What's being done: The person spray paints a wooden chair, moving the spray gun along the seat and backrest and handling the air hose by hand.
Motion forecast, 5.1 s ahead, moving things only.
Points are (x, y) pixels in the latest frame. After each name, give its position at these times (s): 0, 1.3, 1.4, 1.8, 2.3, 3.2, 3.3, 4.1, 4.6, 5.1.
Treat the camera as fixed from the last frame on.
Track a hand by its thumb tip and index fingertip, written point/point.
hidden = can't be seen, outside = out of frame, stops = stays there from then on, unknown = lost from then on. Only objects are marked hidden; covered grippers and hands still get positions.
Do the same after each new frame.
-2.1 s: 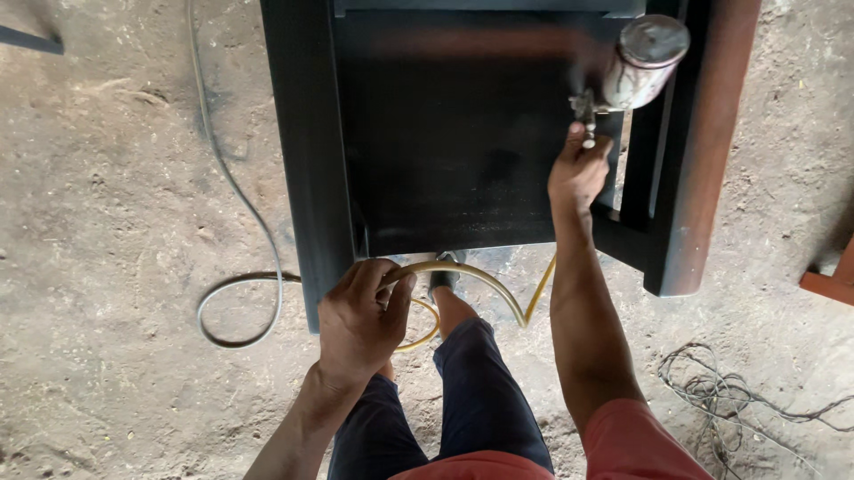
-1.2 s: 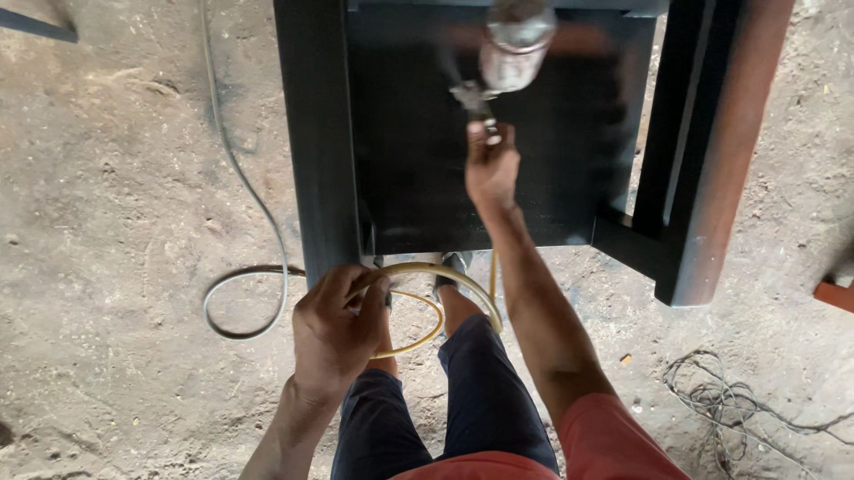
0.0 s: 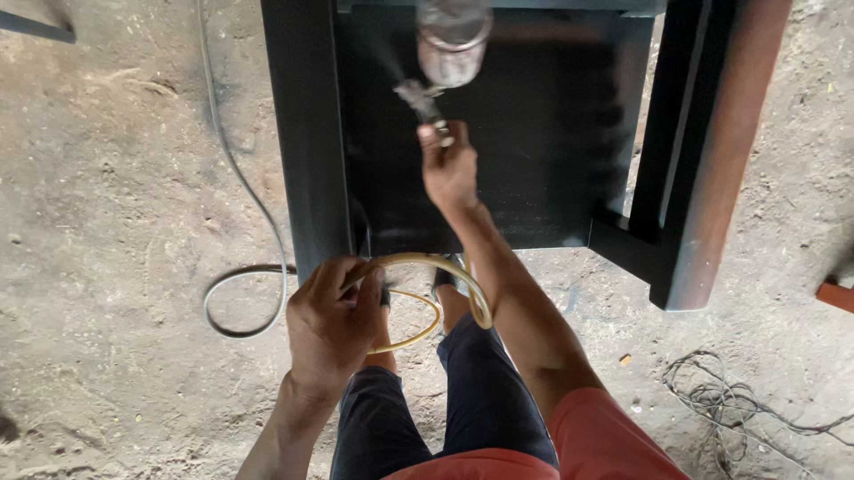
spray gun with metal paint cup: (444, 67) outside outside outside outside (530, 193) (478, 187) (661, 183) (510, 167) (626, 143)
yellow air hose: (438, 263) outside outside outside outside outside outside outside outside (499, 466)
left hand: (372, 270)/(365, 270) outside outside outside outside outside outside outside outside (390, 476)/(378, 456)
right hand: (424, 131)/(437, 136) outside outside outside outside (504, 243)/(508, 244) (460, 239)/(464, 240) (599, 214)/(606, 227) (488, 238)/(481, 234) (578, 183)/(585, 195)

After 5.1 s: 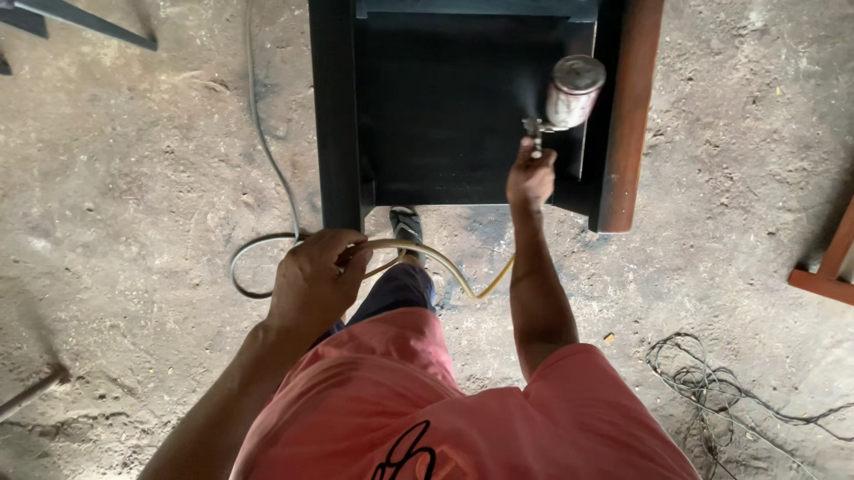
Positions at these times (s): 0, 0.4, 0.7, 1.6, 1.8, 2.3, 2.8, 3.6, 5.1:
spray gun with metal paint cup: (563, 109) (594, 97) (501, 61) (565, 46) (588, 49) (477, 32) (530, 51) (477, 67) (566, 164)
yellow air hose: (432, 253) (441, 229) (409, 208) (440, 184) (437, 186) (394, 187) (415, 194) (413, 204) (360, 100)
left hand: (366, 250)/(360, 239) (377, 233)/(372, 223) (344, 219)/(340, 211) (368, 188)/(365, 182) (366, 195)/(362, 187) (329, 201)/(325, 195) (342, 200)/(337, 191) (348, 209)/(345, 199) (276, 54)/(277, 56)
right hand: (527, 139)/(539, 154) (554, 121)/(563, 141) (474, 96)/(480, 115) (532, 77)/(538, 97) (547, 75)/(557, 100) (453, 68)/(461, 86) (494, 83)/(508, 100) (454, 105)/(461, 119) (530, 148)/(513, 163)

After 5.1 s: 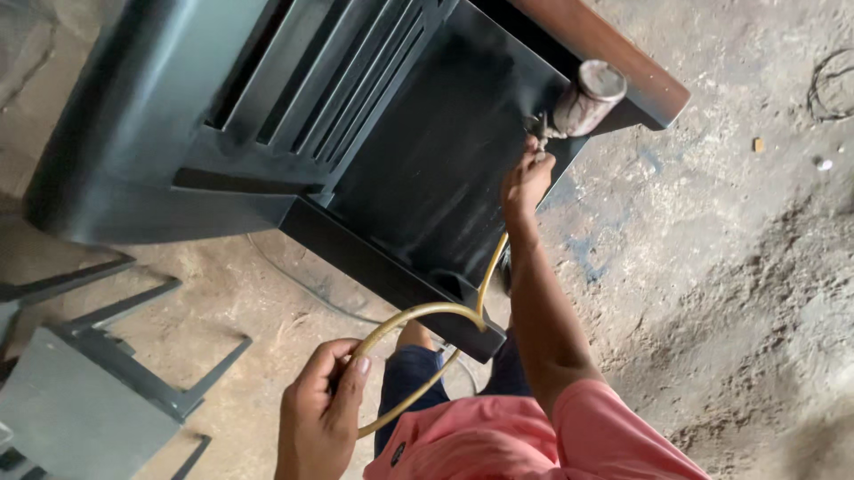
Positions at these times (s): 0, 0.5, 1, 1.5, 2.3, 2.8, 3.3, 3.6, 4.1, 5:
spray gun with metal paint cup: (574, 115) (500, 51) (571, 93) (508, 59) (601, 141) (512, 71) (566, 97) (459, 62) (574, 136) (545, 133)
yellow air hose: (430, 308) (411, 272) (417, 198) (401, 195) (398, 206) (392, 182) (389, 191) (386, 187) (446, 319) (553, 339)
left hand: (363, 358)/(361, 353) (353, 319)/(354, 315) (348, 206)/(345, 208) (318, 198)/(316, 198) (333, 174)/(330, 170) (315, 165)/(313, 166) (315, 176)/(310, 174) (306, 179)/(302, 176) (382, 309)/(377, 303) (497, 366)/(489, 358)
right hand: (534, 140)/(533, 159) (470, 89)/(480, 106) (529, 114)/(533, 138) (475, 95)/(483, 110) (557, 153)/(548, 166) (481, 100)/(481, 115) (526, 128)/(522, 128) (452, 70)/(462, 81) (546, 180)/(551, 186) (544, 176)/(552, 177)

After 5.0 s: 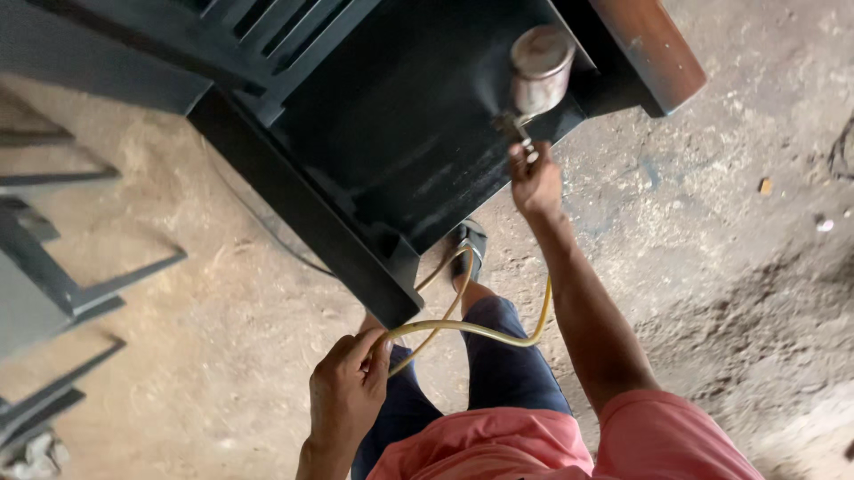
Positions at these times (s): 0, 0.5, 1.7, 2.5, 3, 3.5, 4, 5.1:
spray gun with metal paint cup: (532, 93) (444, 198) (608, 155) (439, 209) (591, 61) (399, 184) (552, 51) (504, 37)
yellow air hose: (462, 325) (489, 408) (605, 413) (548, 431) (558, 372) (528, 362) (544, 325) (512, 290)
left hand: (387, 339)/(382, 328) (408, 433)/(403, 425) (539, 450)/(528, 450) (482, 479)/(475, 479) (499, 421)/(489, 422) (461, 426)/(453, 428) (478, 378)/(469, 378) (451, 343)/(441, 346)
right hand: (516, 143)/(529, 151) (460, 244)/(468, 234) (599, 204)/(613, 195) (460, 250)/(469, 241) (568, 116)/(583, 123) (429, 224)/(440, 217) (541, 111)/(562, 107) (504, 94)/(523, 91)

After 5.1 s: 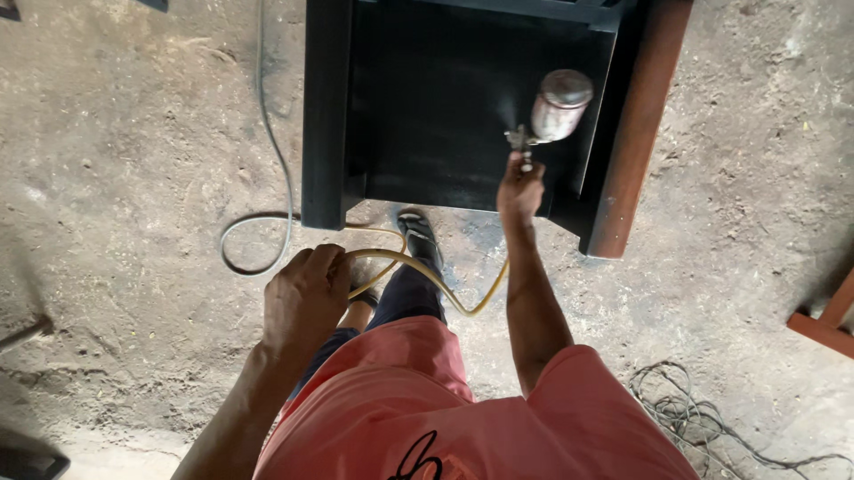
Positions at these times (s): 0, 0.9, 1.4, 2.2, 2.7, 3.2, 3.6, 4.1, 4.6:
spray gun with metal paint cup: (548, 120) (429, 65) (593, 92) (390, 129) (404, 27) (397, 130) (477, 55) (582, 52) (541, 75)
yellow air hose: (414, 263) (392, 239) (413, 227) (420, 236) (391, 220) (409, 250) (403, 239) (394, 231) (402, 294)
left hand: (347, 259)/(338, 257) (317, 240)/(310, 242) (347, 227)/(339, 226) (352, 242)/(344, 241) (331, 236)/(323, 239) (348, 253)/(339, 252) (349, 247)/(341, 245) (335, 245)/(327, 246) (320, 295)/(313, 288)
right hand: (516, 153)/(528, 164) (414, 110)/(425, 122) (543, 118)/(553, 138) (410, 162)/(415, 169) (394, 77)/(408, 84) (412, 164)/(425, 185) (450, 101)/(457, 105) (530, 82)/(533, 93) (495, 145)/(501, 132)

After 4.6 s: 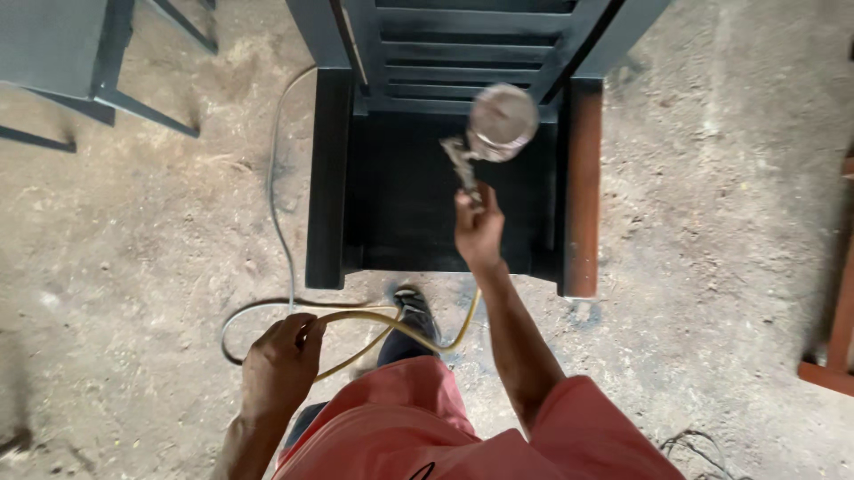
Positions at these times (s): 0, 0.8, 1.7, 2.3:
spray gun with metal paint cup: (488, 140) outside (825, 473) outside
yellow air hose: (392, 323) outside outside outside
left hand: (319, 326)/(312, 321) outside outside outside
right hand: (461, 193)/(466, 186) outside outside outside

